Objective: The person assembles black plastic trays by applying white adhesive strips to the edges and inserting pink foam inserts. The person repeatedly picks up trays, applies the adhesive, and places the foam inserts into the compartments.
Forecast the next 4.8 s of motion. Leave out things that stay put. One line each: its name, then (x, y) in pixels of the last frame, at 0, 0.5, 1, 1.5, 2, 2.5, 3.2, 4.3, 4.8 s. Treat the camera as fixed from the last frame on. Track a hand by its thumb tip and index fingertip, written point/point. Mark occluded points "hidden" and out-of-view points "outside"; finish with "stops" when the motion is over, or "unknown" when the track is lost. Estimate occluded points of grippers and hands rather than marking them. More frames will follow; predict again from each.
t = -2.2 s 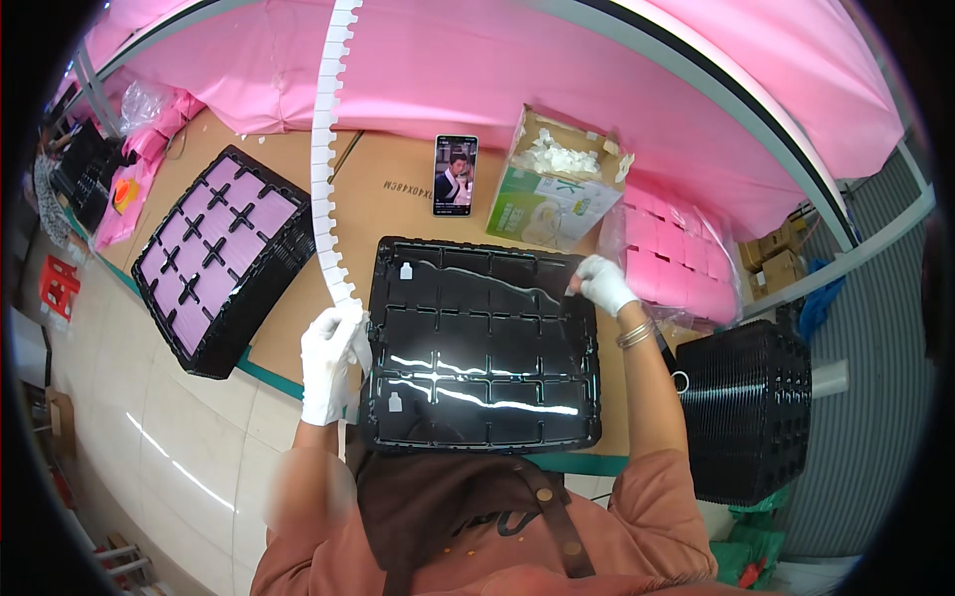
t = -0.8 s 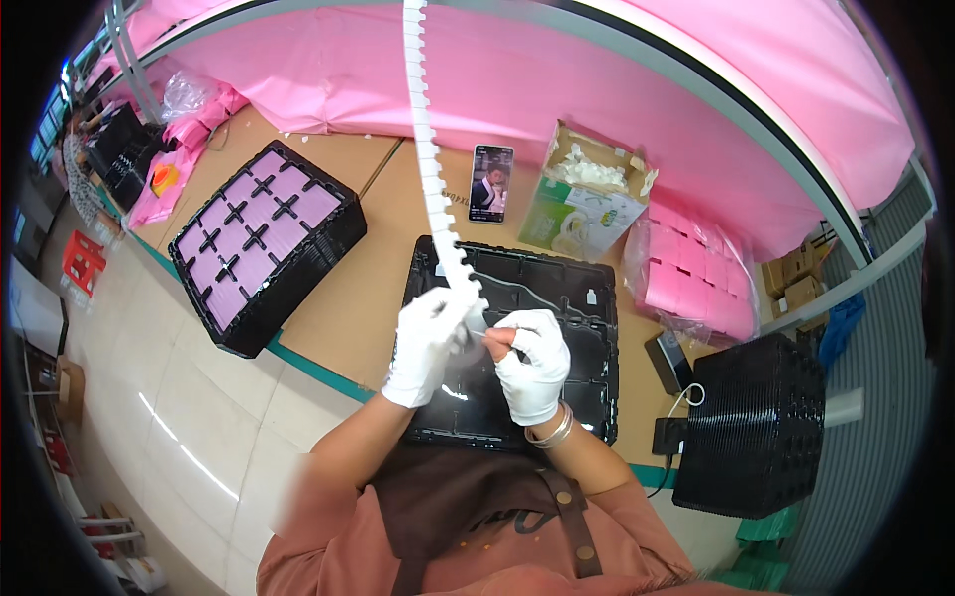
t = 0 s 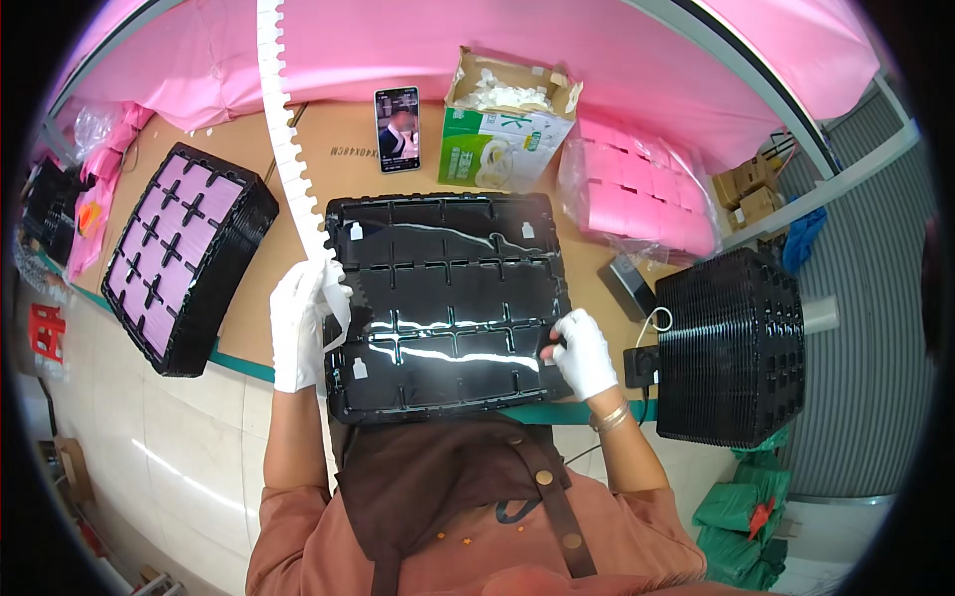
white adhesive tab strip: (289, 164) (286, 172) (280, 181) (268, 189) (273, 190) (271, 193) (272, 199) (284, 177) (276, 181)
small white adhesive tab: (548, 359) (550, 358) (550, 361) (551, 360) (552, 359) (550, 358) (553, 360) (569, 99) hidden
left hand: (316, 263)/(330, 258) (306, 274)/(321, 271) (296, 287)/(312, 284) (277, 302)/(294, 296) (289, 297)/(306, 293) (287, 299)/(304, 296) (283, 302)/(300, 297) (279, 298)/(295, 300) (279, 310)/(289, 309)
right hand: (551, 353)/(557, 341) (557, 348)/(559, 340) (562, 359)/(562, 356) (551, 355)/(558, 337) (553, 348)/(558, 337) (552, 354)/(562, 340) (563, 355)/(561, 350) (579, 110)/(584, 108) (538, 227)/(535, 224)

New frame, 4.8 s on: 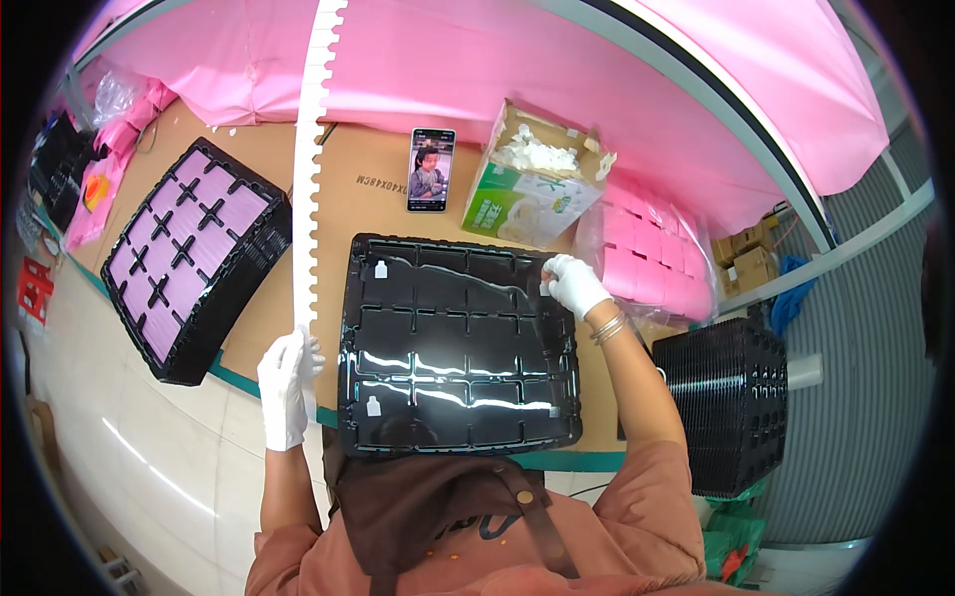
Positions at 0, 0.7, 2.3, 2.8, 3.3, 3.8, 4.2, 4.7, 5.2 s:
white adhesive tab strip: (304, 201) (297, 206) (311, 199) (310, 217) (298, 217) (306, 165) stops
pink foam insert: (654, 255) (654, 255) (654, 255) (654, 255) (654, 255) (654, 255) (660, 260) (656, 256) (630, 299)
small white adhesive tab: (373, 405) (373, 405) (373, 405) (374, 405) (416, 355) hidden hidden hidden hidden
left hand: (297, 337)/(307, 336) (294, 342)/(305, 340) (298, 343)/(310, 345) (296, 346)/(310, 350) (287, 351)/(301, 353) (275, 347)/(267, 333) (260, 333)/(248, 317) (272, 335)/(261, 319) (518, 312)/(565, 351)
right hand: (553, 282)/(550, 279) (579, 215)/(578, 213) (504, 213)/(501, 212) (393, 394)/(396, 389) (446, 345)/(446, 342) (640, 232)/(641, 231) (607, 271)/(622, 264) (614, 265)/(619, 264) (574, 358)/(573, 352)

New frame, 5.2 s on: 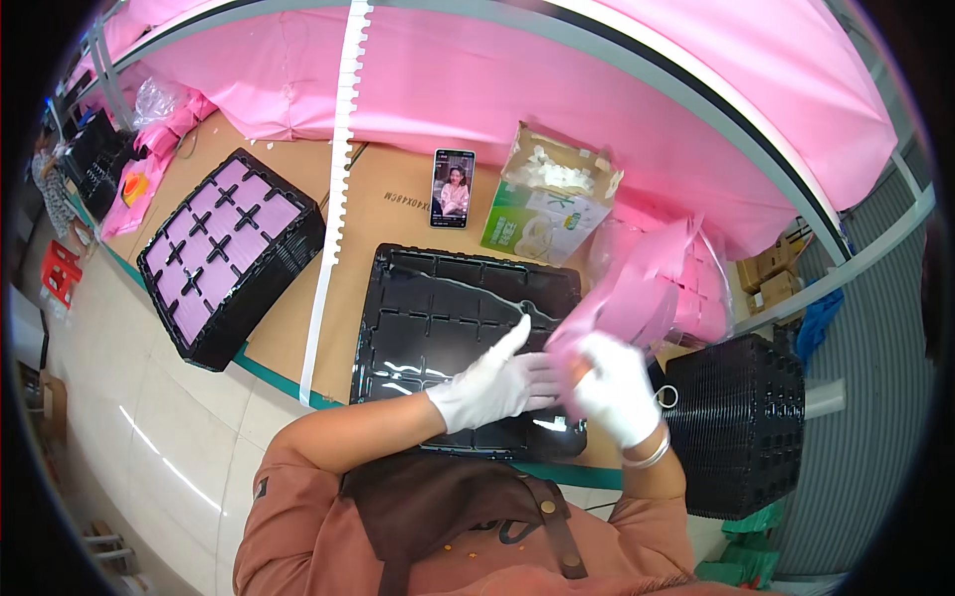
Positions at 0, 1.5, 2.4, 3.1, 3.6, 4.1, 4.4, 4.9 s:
pink foam insert: (627, 302) (478, 359) stops
left hand: (524, 317)/(571, 360) (425, 340)/(402, 294) (402, 340)/(379, 290) (426, 290)/(424, 283) (409, 264)/(404, 258) (405, 430)/(395, 422) (464, 433)/(451, 421) (362, 358)/(356, 350)
right hand: (575, 362)/(574, 357) (563, 358)/(573, 325) (561, 353)/(579, 322) (553, 299)/(550, 286) (569, 291)/(569, 283) (539, 412)/(547, 426) (482, 414)/(491, 423) (590, 380)/(586, 389)

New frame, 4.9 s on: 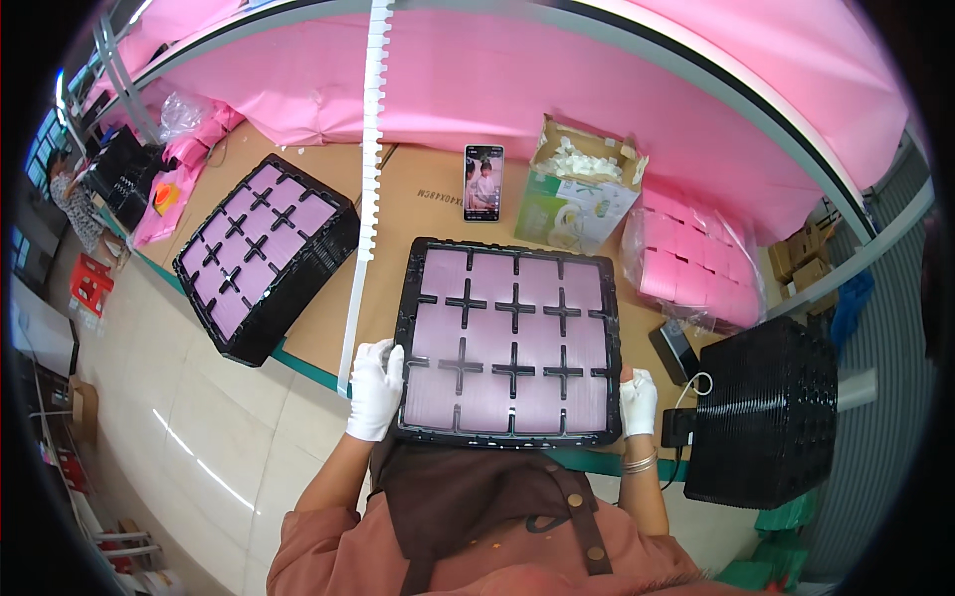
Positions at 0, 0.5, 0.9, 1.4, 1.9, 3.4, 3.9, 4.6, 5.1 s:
white adhesive tab strip: (369, 179) (369, 179) (369, 179) (369, 179) (406, 174) (360, 177) (387, 163) (372, 187) (370, 184)
black plastic tray: (512, 341) (317, 253) (258, 241) stops
pink foam insert: (512, 341) (317, 253) (258, 241) stops
left hand: (398, 351)/(392, 344) (229, 370)/(203, 345) (205, 305)/(202, 300) (230, 292)/(216, 271) (416, 285)/(421, 292) (382, 259)/(390, 262) (411, 257)/(417, 254) (389, 245)/(395, 250) (385, 249)/(392, 258)
right hand: (624, 367)/(621, 378) (639, 361)/(622, 349) (574, 370)/(565, 372) (552, 367)/(548, 367) (484, 335)/(481, 330) (448, 276)/(457, 262) (420, 275)/(422, 271) (436, 396)/(438, 398) (430, 368)/(435, 357)

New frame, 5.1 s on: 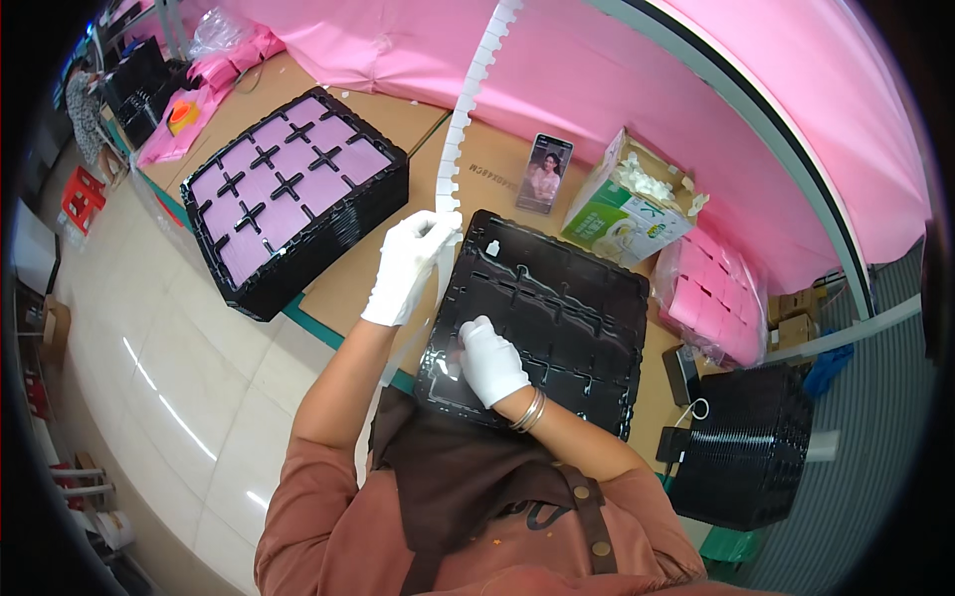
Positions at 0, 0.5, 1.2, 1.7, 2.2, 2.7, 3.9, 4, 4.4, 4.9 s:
white adhesive tab strip: (451, 149) (494, 148) (453, 127) (474, 128) (483, 135) (524, 132) (456, 148) stops
small white adhesive tab: hidden hidden (638, 271) (626, 304) stops
small white adhesive tab: hidden hidden hidden hidden hidden (536, 232) (601, 413) stops
left hand: (454, 223)/(456, 233) (497, 247)/(502, 250) (466, 204)/(467, 211) (477, 220)/(480, 226) (492, 224)/(494, 227) (529, 234)/(531, 237) (454, 317)/(450, 293) (455, 320)/(453, 295) stops
right hand: (462, 352)/(470, 342) (503, 258)/(500, 252) (637, 274)/(640, 273) (626, 302)/(627, 302) (625, 300)/(631, 294) (530, 251)/(525, 245) (608, 407)/(616, 397) (609, 412)/(616, 400) (608, 408)/(611, 402) (612, 419)/(610, 416)

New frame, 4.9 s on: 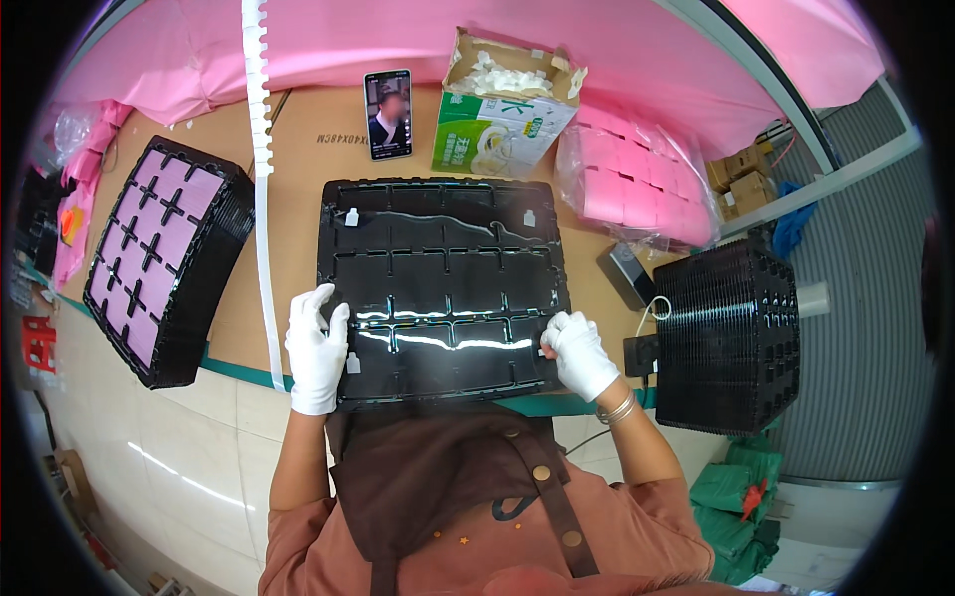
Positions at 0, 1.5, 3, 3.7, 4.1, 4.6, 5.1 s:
right hand: (557, 352)/(552, 349) (533, 219)/(538, 214) (437, 170)/(425, 162) (361, 217)/(372, 207) (373, 222)/(378, 217) (377, 311)/(374, 308) (373, 350)/(380, 342)

